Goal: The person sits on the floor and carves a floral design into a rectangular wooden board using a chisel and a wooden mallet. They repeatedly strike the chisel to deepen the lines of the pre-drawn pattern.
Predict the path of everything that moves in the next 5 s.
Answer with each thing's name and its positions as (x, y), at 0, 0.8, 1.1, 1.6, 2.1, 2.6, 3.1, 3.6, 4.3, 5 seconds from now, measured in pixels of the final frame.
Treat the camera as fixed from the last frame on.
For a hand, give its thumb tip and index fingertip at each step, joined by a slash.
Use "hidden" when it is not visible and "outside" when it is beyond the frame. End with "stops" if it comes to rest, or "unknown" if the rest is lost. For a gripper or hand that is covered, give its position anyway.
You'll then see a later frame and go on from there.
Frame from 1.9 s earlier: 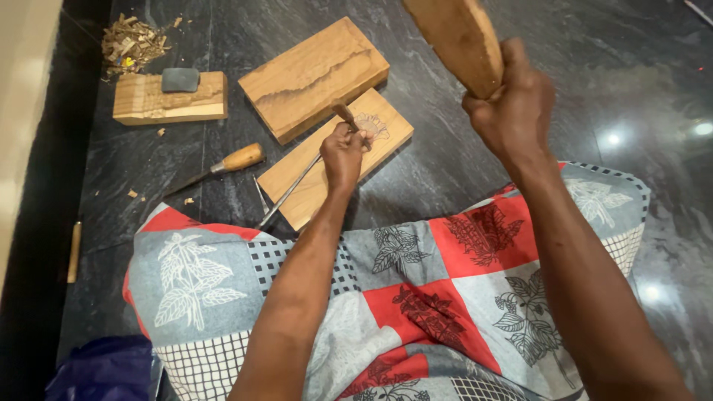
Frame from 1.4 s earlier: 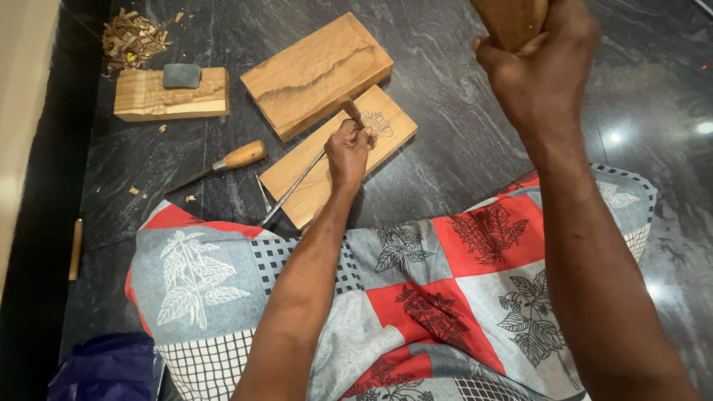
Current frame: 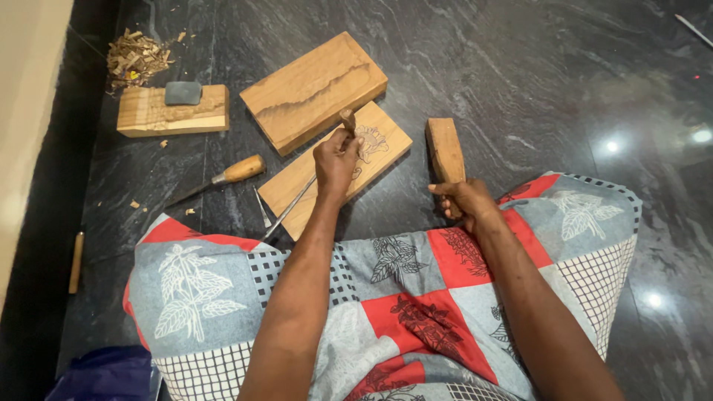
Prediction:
wooden mallet: (447, 159) (443, 159) (444, 158) (443, 157) (442, 156) (442, 157) (441, 157) (442, 158) (460, 102) (444, 165)
small chisel with dark wooden handle: (350, 126) (347, 124) (356, 125) (364, 131) (364, 131) (365, 133) (367, 135) (363, 135) (374, 142) (342, 126)
left hand: (360, 139)/(355, 137) (358, 140)/(359, 142) (364, 142)/(368, 143) (371, 146)/(373, 145) (372, 146)/(373, 144) (373, 147)/(374, 144) (374, 148)/(374, 146) (371, 147)/(374, 146) (376, 153)/(373, 151) (356, 137)/(357, 135)
right hand: (432, 188)/(443, 192) (430, 188)/(441, 195) (430, 188)/(442, 195) (430, 188)/(440, 193) (429, 187)/(439, 193) (430, 187)/(438, 191) (431, 188)/(440, 192) (430, 188)/(439, 190) (435, 169)/(473, 154) (431, 200)/(440, 197)

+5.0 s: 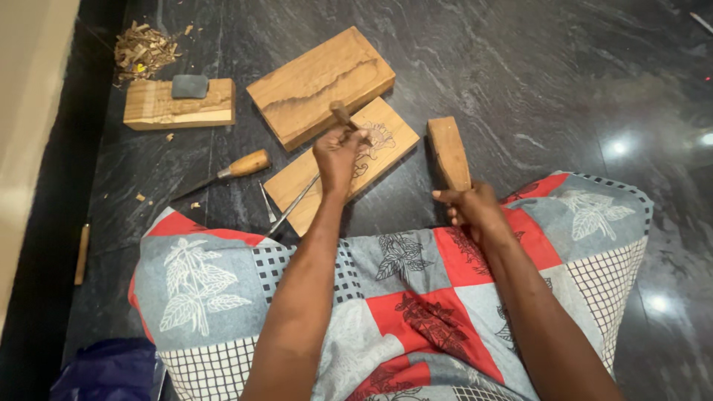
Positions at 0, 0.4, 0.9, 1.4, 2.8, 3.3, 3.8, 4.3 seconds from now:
wooden mallet: (450, 159) (442, 159) (442, 161) (440, 161) (497, 67) (417, 63) (484, 48) (431, 53)
right hand: (437, 194)/(446, 192) (431, 192)/(441, 194) (431, 194)/(440, 193) (430, 194)/(440, 195) (450, 118)/(489, 84) (438, 119)/(457, 88) (448, 85)/(478, 43) (446, 110)/(469, 74)

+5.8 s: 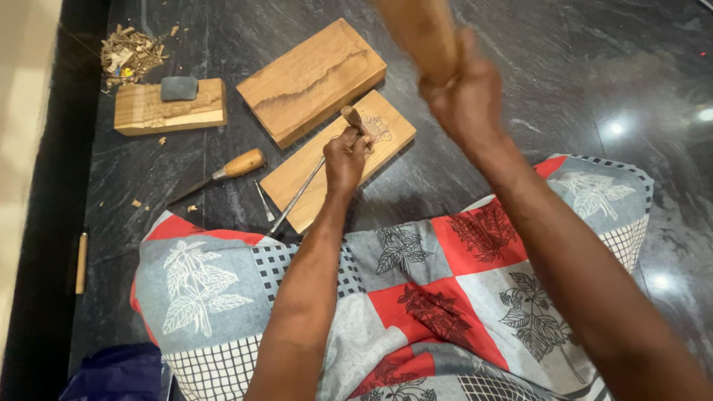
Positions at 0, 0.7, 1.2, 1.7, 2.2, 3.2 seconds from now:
wooden mallet: (423, 36) (446, 151) (446, 147) (445, 147) (444, 146) (494, 48)
small chisel with dark wooden handle: (356, 123) (314, 122) (341, 126) (323, 124) (337, 127) (352, 123)
left hand: (367, 138)/(367, 136) (327, 128)/(330, 126) (352, 135)/(357, 134) (339, 131)/(345, 129) (353, 136)/(356, 134) (361, 137)/(362, 137)
right hand: (422, 82)/(440, 57) (430, 178)/(438, 183) (433, 172)/(437, 181) (433, 172)/(438, 180) (432, 172)/(439, 179) (445, 95)/(476, 58)

